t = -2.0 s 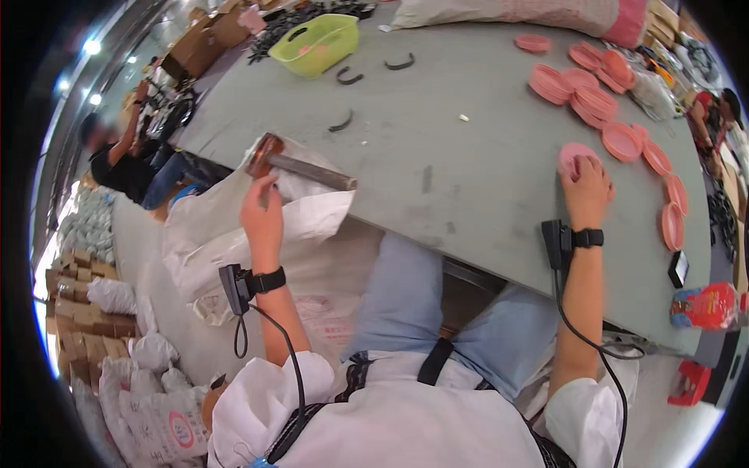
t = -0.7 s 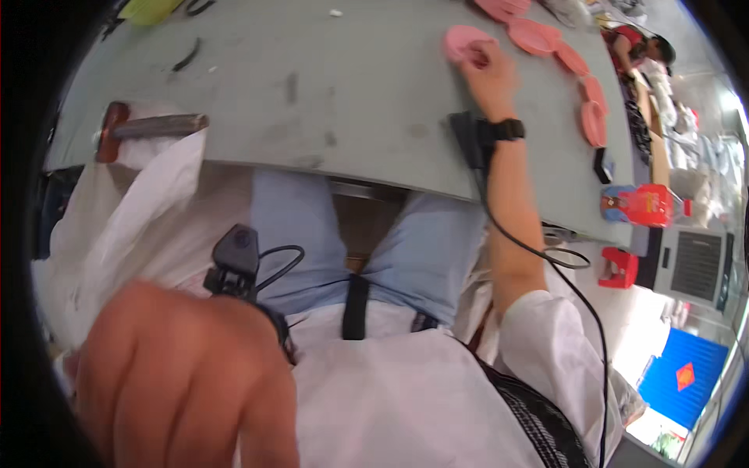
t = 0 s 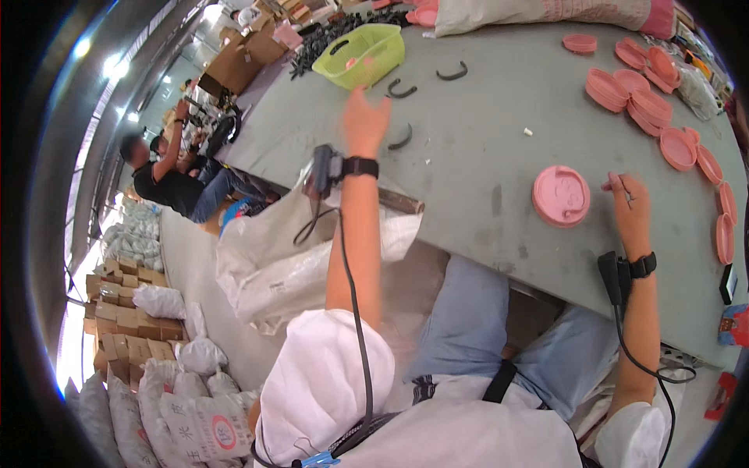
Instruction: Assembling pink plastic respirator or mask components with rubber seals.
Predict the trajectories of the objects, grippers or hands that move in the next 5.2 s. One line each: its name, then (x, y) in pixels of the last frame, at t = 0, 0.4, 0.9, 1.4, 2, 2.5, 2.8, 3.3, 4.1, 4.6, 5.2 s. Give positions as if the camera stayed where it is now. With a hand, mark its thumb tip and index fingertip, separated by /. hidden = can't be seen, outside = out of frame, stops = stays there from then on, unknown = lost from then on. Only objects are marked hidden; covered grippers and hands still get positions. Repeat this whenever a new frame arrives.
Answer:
pink round plastic lid: (561, 195) (561, 195) (561, 195) (561, 195) (572, 194) (572, 196) (572, 196) (582, 207) (594, 225) stops
dark gray curved handle: (399, 94) (427, 78) (470, 58) (606, 187) (602, 189) (610, 179) (619, 182) (613, 190) (614, 203) stops
left hand: (394, 100)/(372, 87) (436, 98)/(414, 82) (481, 76)/(479, 74) (579, 177)/(577, 163) (572, 233)/(559, 207) (658, 431)/(653, 433) (600, 417)/(601, 421) (564, 230)/(557, 198) (588, 259)/(578, 231) stops
right hand: (613, 184)/(612, 174) (605, 192)/(605, 180) (599, 188)/(604, 173) (591, 191)/(595, 178) (590, 192)/(594, 195) (599, 176)/(603, 180) (603, 175)/(609, 181) (598, 189)/(608, 196) (605, 252)/(613, 242) (606, 257)/(614, 243) (604, 259)/(607, 249)

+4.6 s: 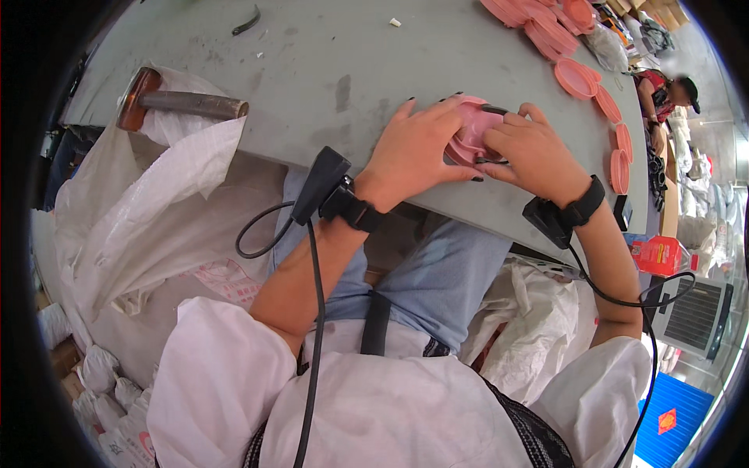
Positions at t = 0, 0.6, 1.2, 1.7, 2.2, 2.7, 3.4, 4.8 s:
pink round plastic lid: (472, 131) (469, 128) (477, 132) (479, 135) (481, 138) (481, 133) (460, 139) (397, 126)
dark gray curved handle: (496, 112) (496, 109) (508, 144) (512, 146) (512, 153) (505, 133) (483, 134) (381, 111)
left hand: (470, 172)/(455, 135) (469, 167)/(451, 136) (471, 160)/(449, 136) (475, 166)/(460, 127) (479, 168)/(461, 128) (491, 158)/(471, 108) (478, 157)/(454, 93) (398, 167)/(394, 87)
right hand: (486, 164)/(496, 151) (485, 166)/(487, 156) (498, 105)/(500, 101) (487, 112)/(502, 106) (480, 115)/(497, 113) (502, 143)/(500, 118) (483, 142)/(498, 124) (554, 98)/(571, 89)

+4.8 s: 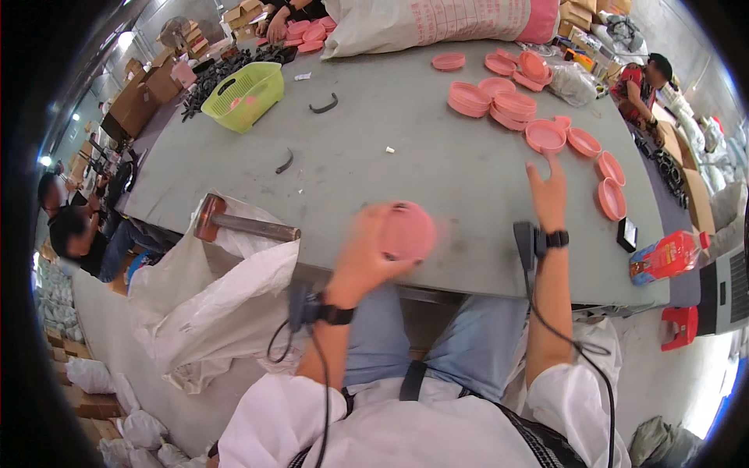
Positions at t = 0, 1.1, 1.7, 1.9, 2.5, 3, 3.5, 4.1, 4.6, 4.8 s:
pink round plastic lid: (545, 137) (545, 137) (545, 137) (545, 137) (545, 137) (419, 202) (426, 233) (443, 217) stops
dark gray curved handle: (325, 108) (325, 108) (325, 108) (336, 105) (465, 140) (443, 198) (458, 210) (467, 211) (431, 216) (428, 213)
left hand: (412, 261)/(396, 206) (295, 160)/(283, 151) (322, 118)/(314, 105) (338, 112)/(330, 111) (430, 194)/(422, 171) (427, 229)/(401, 206) (429, 257)/(415, 222) (427, 264)/(404, 222) (426, 258)/(412, 229) (426, 259)/(411, 231)
right hand: (529, 166)/(542, 150) (453, 154)/(456, 160) (442, 160)/(452, 167) (446, 160)/(456, 167) (458, 142)/(449, 154) (432, 204)/(434, 199) (447, 215)/(453, 209) (453, 208)/(460, 207) (427, 254)/(436, 244) (426, 246)/(433, 237)

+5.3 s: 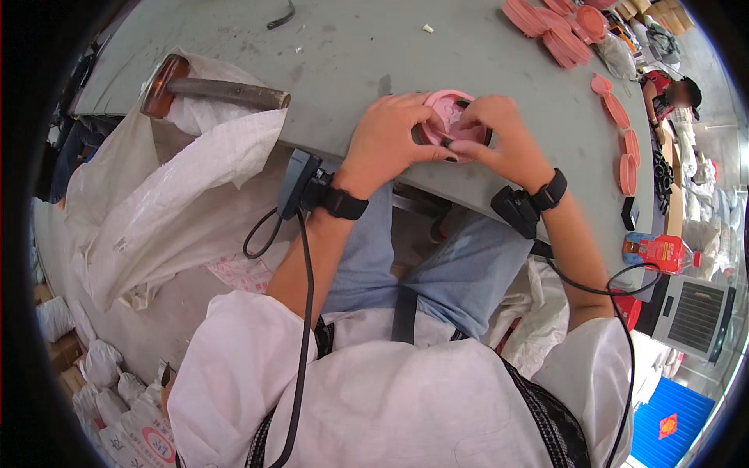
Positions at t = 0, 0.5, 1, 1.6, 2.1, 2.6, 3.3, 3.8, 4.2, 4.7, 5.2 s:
pink round plastic lid: (453, 124) (455, 126) (455, 125) (456, 126) (456, 125) (452, 125) (443, 135) (444, 138) (461, 130) (444, 145) (448, 143)
dark gray curved handle: (486, 136) (481, 145) (480, 145) (483, 148) (486, 127) (479, 132) (463, 139) (461, 139) (473, 131) (425, 120) (423, 111)
left hand: (446, 156)/(436, 127) (447, 146)/(433, 129) (446, 151)/(435, 125) (447, 149)/(434, 125) (476, 152)/(451, 111) (476, 151)/(448, 115) (452, 120)/(432, 96) (447, 114)/(431, 85) (486, 141)/(475, 105) (407, 104)/(422, 90) (423, 116)/(432, 97)
right hand: (459, 145)/(465, 125) (484, 105)/(492, 107) (470, 105)/(487, 105) (466, 104)/(484, 108) (495, 114)/(486, 111) (480, 136)/(482, 110) (475, 129)/(474, 110) stops

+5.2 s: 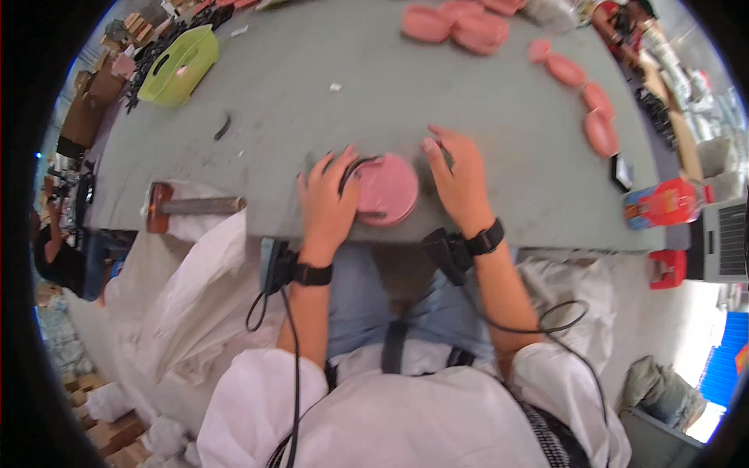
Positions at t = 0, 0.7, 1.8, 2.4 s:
pink round plastic lid: (384, 190) (363, 176) hidden hidden
pink round plastic lid: (480, 30) (480, 30) (417, 73) (363, 165)
dark gray curved handle: (350, 172) (333, 173) hidden hidden
left hand: (351, 177)/(356, 154) (338, 177)/(330, 160) (198, 221)/(187, 205) (368, 175)/(358, 149)
right hand: (430, 152)/(429, 141) (506, 99)/(515, 87) (436, 69)/(431, 62) (387, 94)/(387, 80)

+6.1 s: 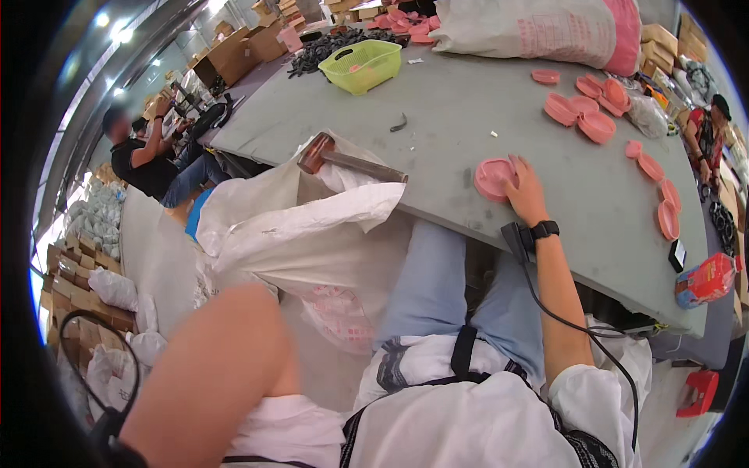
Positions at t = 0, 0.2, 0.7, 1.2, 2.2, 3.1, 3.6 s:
pink round plastic lid: (496, 179) (498, 182) (481, 142) stops
right hand: (505, 180)/(515, 155) (500, 182)/(511, 157) (492, 134)/(498, 128) (496, 135)/(499, 130) (390, 50)/(395, 43) (358, 72)/(351, 55) (361, 75)/(352, 63)

